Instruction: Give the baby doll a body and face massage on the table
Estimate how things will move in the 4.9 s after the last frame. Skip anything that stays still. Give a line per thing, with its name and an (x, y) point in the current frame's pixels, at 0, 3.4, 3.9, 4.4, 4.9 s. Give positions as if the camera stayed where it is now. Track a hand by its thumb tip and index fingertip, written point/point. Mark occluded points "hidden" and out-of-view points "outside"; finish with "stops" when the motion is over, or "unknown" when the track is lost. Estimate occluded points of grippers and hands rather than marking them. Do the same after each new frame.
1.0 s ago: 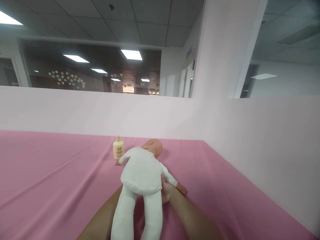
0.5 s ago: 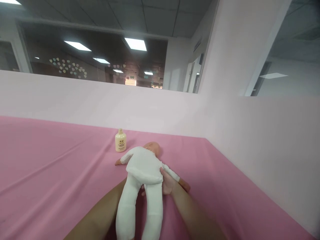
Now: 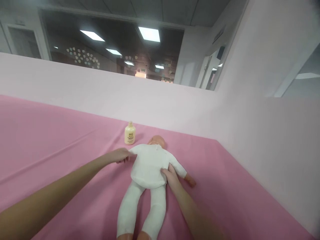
baby doll in white outfit: (150, 167) (155, 175) stops

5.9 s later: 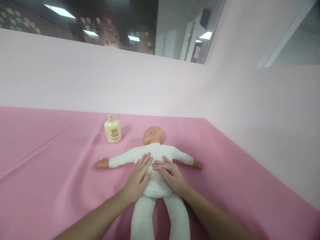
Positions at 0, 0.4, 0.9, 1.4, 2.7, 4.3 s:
left hand: (150, 171)/(153, 157) (150, 173)/(155, 161) (150, 173)/(156, 162) (151, 173)/(156, 162) (156, 188)/(166, 178) (155, 161)/(156, 150)
right hand: (160, 167)/(153, 168) (165, 159)/(162, 173) (165, 160)/(163, 173) (165, 159)/(163, 173) (156, 175)/(149, 163) (160, 159)/(159, 155)

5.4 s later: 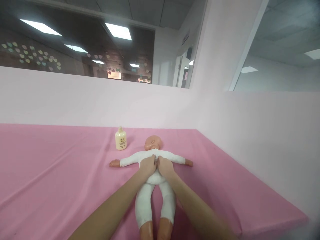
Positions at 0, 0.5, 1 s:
left hand: (155, 160)/(155, 160) (153, 167)/(153, 162) (153, 165)/(151, 163)
right hand: (159, 160)/(158, 162) (158, 167)/(157, 164) (159, 166)/(158, 160)

